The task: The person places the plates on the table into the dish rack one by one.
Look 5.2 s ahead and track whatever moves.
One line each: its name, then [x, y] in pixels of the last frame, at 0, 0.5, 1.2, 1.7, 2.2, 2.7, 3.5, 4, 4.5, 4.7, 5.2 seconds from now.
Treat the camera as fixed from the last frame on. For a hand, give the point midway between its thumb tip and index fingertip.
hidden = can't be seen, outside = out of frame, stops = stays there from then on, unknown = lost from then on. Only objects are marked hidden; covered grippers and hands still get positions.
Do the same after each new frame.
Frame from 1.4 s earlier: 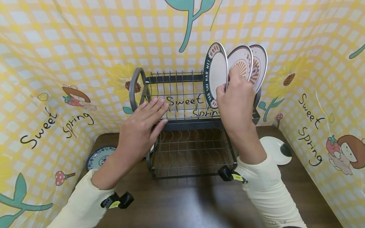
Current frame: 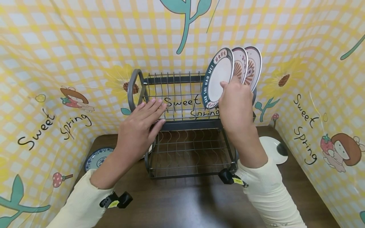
white plate with orange sunburst: hidden [149, 150] [149, 150] [149, 150] [149, 150] [149, 150] [140, 145] [138, 144] [126, 144] [120, 143] [111, 149]
right hand: [219, 83] [221, 82] [240, 115] [240, 117] stops

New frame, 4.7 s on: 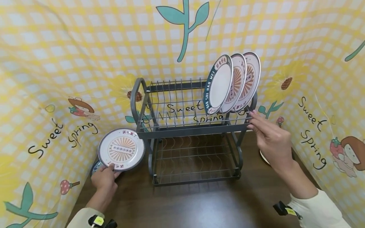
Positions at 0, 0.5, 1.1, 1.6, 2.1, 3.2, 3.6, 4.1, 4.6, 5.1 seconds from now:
white plate with orange sunburst: [121, 149] [111, 154] hidden [143, 159] [169, 158] [183, 159] [192, 152] [203, 137] [213, 106] [214, 78]
left hand: [106, 163] [92, 164] [107, 161] [123, 157] [143, 153] [155, 152] [144, 136] [150, 120] [155, 120] [154, 119]
right hand: [241, 122] [241, 123] [241, 122] [243, 128] [212, 148] [203, 160] [210, 159] [223, 151] [230, 127] [225, 107]

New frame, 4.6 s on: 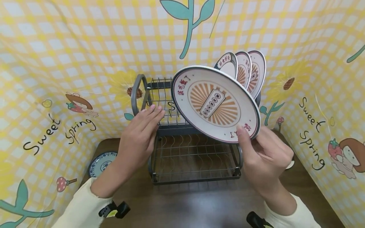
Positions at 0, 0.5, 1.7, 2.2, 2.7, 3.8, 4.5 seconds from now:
white plate with orange sunburst: [215, 104] [216, 76] [205, 76] [205, 77] [206, 81] [208, 82] [210, 83]
right hand: [235, 127] [230, 106] [213, 94] [208, 94] [208, 89] [208, 84] [211, 87]

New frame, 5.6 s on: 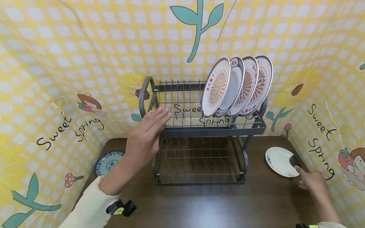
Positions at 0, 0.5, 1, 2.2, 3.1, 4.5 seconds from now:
cream plate with dark green patch: [283, 161] [282, 162] [283, 161] [283, 160] [284, 146] [311, 94]
right hand: [293, 169] [286, 169] [286, 167] [286, 163] [291, 148] [332, 112]

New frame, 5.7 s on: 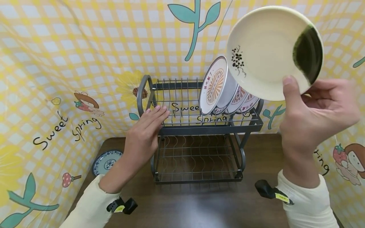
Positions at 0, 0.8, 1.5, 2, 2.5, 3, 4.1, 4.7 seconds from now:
cream plate with dark green patch: [275, 53] [244, 47] [217, 48] [201, 59] [195, 70] [195, 79] [197, 88] [196, 89]
right hand: [290, 80] [259, 71] [230, 68] [212, 73] [201, 79] [196, 82] [199, 85] [199, 90]

